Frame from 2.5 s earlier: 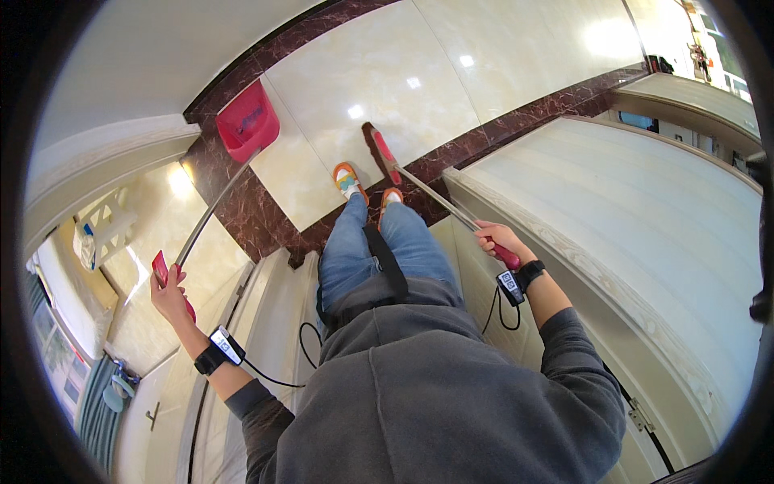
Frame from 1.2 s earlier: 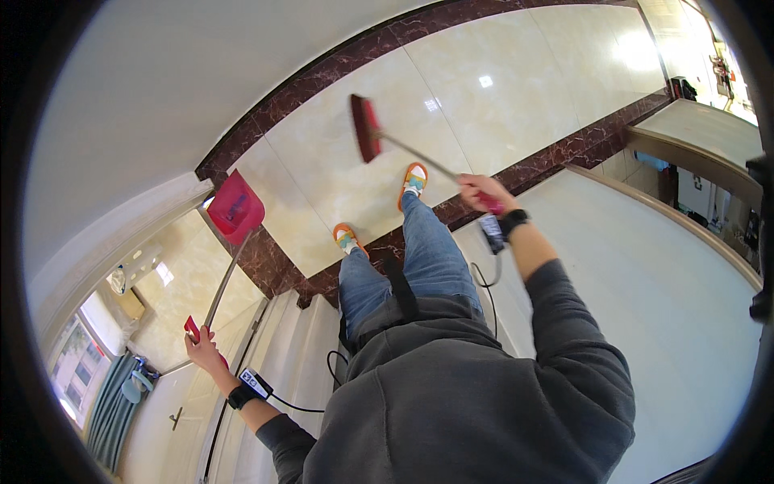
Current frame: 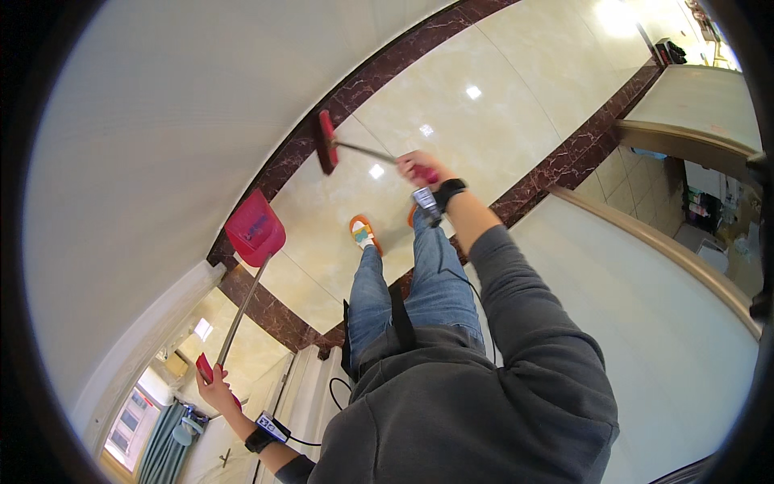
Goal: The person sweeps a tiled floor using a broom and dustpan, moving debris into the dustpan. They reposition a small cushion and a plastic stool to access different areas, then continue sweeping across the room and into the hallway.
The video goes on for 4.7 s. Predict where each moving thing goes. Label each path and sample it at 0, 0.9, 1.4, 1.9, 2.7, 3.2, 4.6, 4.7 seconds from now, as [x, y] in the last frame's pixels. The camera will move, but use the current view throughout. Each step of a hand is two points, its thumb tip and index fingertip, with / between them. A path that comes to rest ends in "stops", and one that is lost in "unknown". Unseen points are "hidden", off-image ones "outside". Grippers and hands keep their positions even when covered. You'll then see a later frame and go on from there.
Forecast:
red broom with metal handle: [360, 150] [487, 190] [573, 95] [555, 64] [604, 14] outside [641, 34] [641, 32]
red long-handled dustpan: [256, 238] [349, 148] [333, 118] [330, 107] [382, 73] [436, 32] outside outside
left hand: [215, 366]/[204, 364] [213, 293]/[202, 286] [210, 268]/[196, 256] [219, 260]/[207, 249] [266, 227]/[246, 216] [279, 154]/[252, 144] outside outside
right hand: [397, 160]/[407, 161] [533, 228]/[526, 216] [594, 133]/[597, 136] [615, 139]/[600, 124] [631, 47]/[637, 51] [585, 8]/[594, 14] [655, 55]/[662, 61] [654, 52]/[662, 59]

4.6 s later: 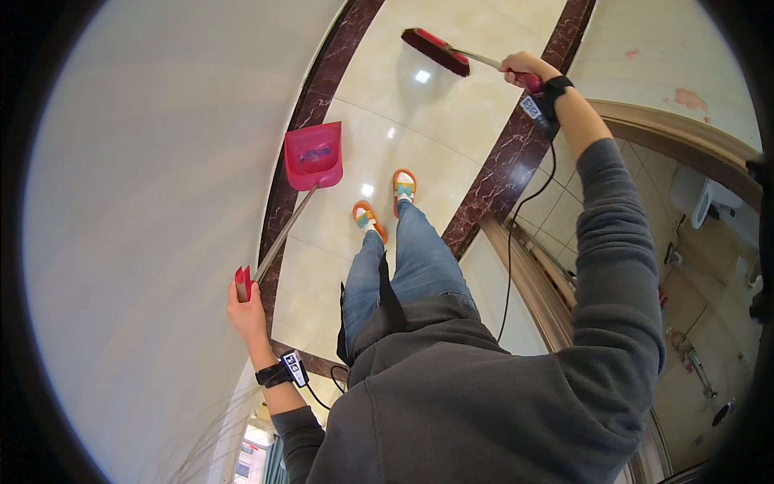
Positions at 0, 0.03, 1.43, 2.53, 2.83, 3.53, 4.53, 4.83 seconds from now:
red broom with metal handle: [469, 56] [470, 51] [404, 338] [434, 296] [457, 222] [498, 242] [563, 177] [560, 198]
red long-handled dustpan: [313, 167] [314, 162] [343, 191] [351, 180] [350, 172] [341, 148] [358, 140] [353, 139]
left hand: [253, 286]/[239, 279] [253, 281]/[239, 273] [244, 192]/[241, 184] [233, 186]/[228, 178] [234, 191]/[231, 183] [238, 203]/[234, 192] [241, 215]/[236, 210] [245, 221]/[239, 217]
right hand: [498, 68]/[507, 74] [497, 63]/[507, 70] [399, 340]/[397, 345] [412, 275]/[408, 274] [415, 201]/[414, 197] [486, 264]/[480, 274] [564, 224]/[564, 235] [555, 222]/[556, 228]

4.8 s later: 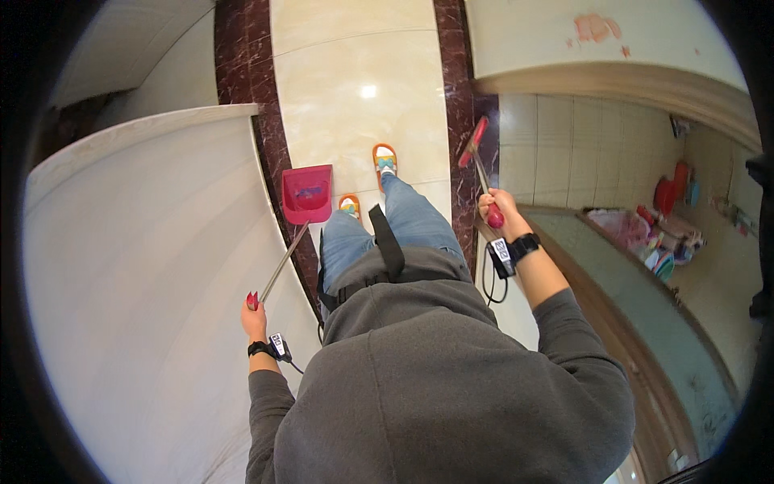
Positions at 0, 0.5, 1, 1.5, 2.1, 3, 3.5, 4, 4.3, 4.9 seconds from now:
red broom with metal handle: [480, 168] [390, 74] [427, 72] [333, 3] [241, 162] [310, 13] [321, 46] outside outside [200, 46]
red long-handled dustpan: [307, 203] [298, 202] [291, 196] [276, 192] [301, 235] [332, 206] [327, 197] [311, 177] [294, 155] [271, 129]
left hand: [260, 303]/[255, 302] [266, 308]/[261, 307] [270, 311]/[265, 310] [274, 298]/[271, 301] [337, 332]/[335, 335] [365, 323]/[365, 328] [360, 315]/[360, 324] [345, 284]/[341, 294] [331, 255]/[330, 265] [291, 222]/[291, 237]
right hand: [487, 189]/[487, 195] [401, 84]/[406, 88] [427, 74]/[430, 72] [375, 10]/[371, 14] [259, 136]/[260, 136] outside [356, 19]/[362, 12] outside outside [215, 29]/[216, 23]

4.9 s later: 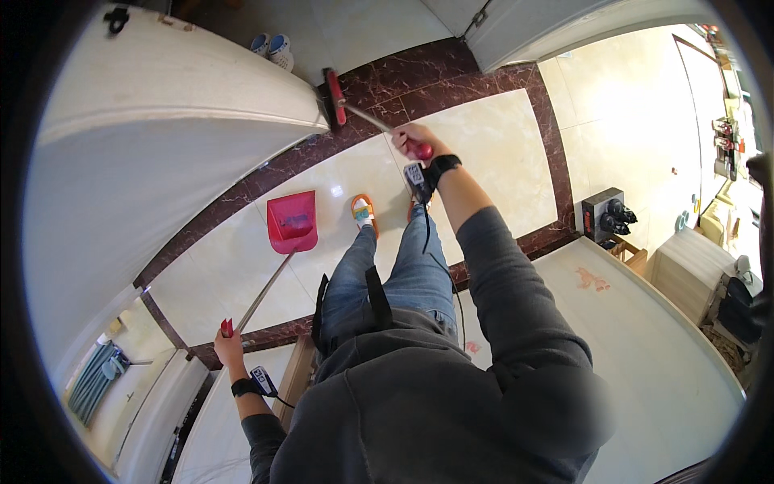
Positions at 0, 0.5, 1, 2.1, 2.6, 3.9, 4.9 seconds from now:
red broom with metal handle: [365, 116] [519, 143] [487, 90] [473, 258] [590, 210] [590, 127] [627, 137]
red long-handled dustpan: [293, 230] [311, 216] [335, 192] [349, 253] [400, 251] [499, 172] [543, 139]
left hand: [235, 331]/[228, 331] [242, 316]/[234, 315] [249, 303]/[241, 299] [290, 345]/[279, 342] [348, 362]/[334, 359] [459, 280]/[444, 277] [508, 211]/[496, 205]
right hand: [391, 130]/[399, 131] [549, 184]/[557, 193] [508, 116]/[514, 124] [498, 280]/[506, 287] [614, 236]/[618, 239] [607, 139]/[611, 143] [632, 161]/[635, 166]

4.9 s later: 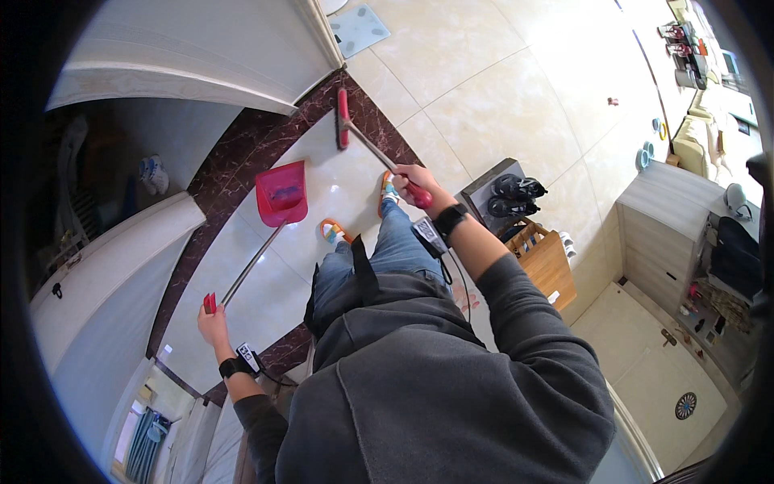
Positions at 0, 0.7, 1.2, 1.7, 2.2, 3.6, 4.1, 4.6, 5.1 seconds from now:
red broom with metal handle: [369, 144] [451, 90] [399, 93] [481, 87] [399, 100] [429, 229] [399, 264] [423, 195] [496, 65]
red long-handled dustpan: [282, 202] [296, 185] [299, 180] [311, 168] [314, 158] [493, 50] [482, 63] [487, 32] outside
left hand: [222, 306]/[214, 304] [227, 290]/[218, 286] [227, 288]/[217, 286] [226, 269]/[214, 263] [236, 258]/[223, 253] outside outside outside outside
right hand: [394, 170]/[400, 175] [472, 119]/[477, 123] [443, 94]/[449, 97] [496, 114]/[503, 125] [441, 101]/[448, 104] [394, 266]/[397, 263] [386, 246]/[386, 245] [390, 177]/[389, 178] [479, 54]/[473, 43]

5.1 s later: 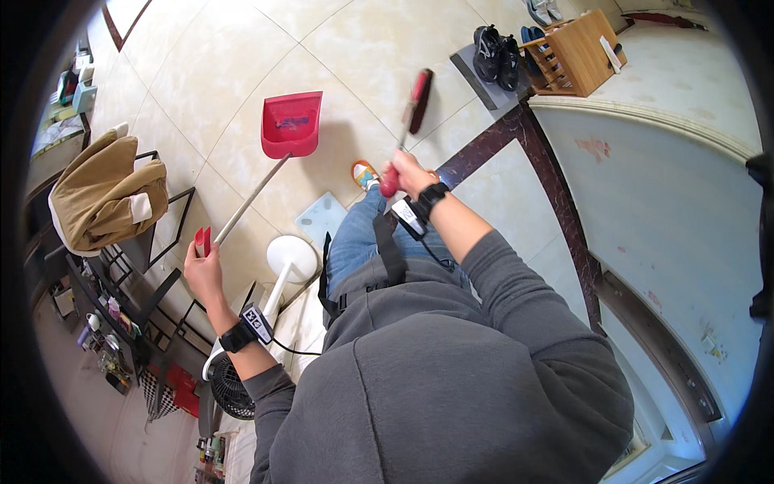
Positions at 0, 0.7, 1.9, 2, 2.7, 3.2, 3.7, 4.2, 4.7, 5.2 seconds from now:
red broom with metal handle: [404, 132] [446, 145] [360, 21] [374, 19] [427, 24] outside outside outside outside hidden
red long-handled dustpan: [290, 133] [257, 164] [253, 128] [255, 124] [281, 83] [264, 83] [270, 87] [285, 53] outside hidden
left hand: [213, 243]/[201, 239] [206, 268]/[195, 265] [207, 248]/[196, 249] [206, 243]/[194, 244] [185, 185]/[181, 191] [184, 182]/[181, 188] [177, 201]/[168, 208] [191, 123]/[182, 131] outside outside
right hand: [394, 150]/[386, 161] [469, 168]/[466, 178] [384, 40]/[386, 46] [401, 36]/[402, 41] [407, 52]/[404, 51] outside outside outside outside outside

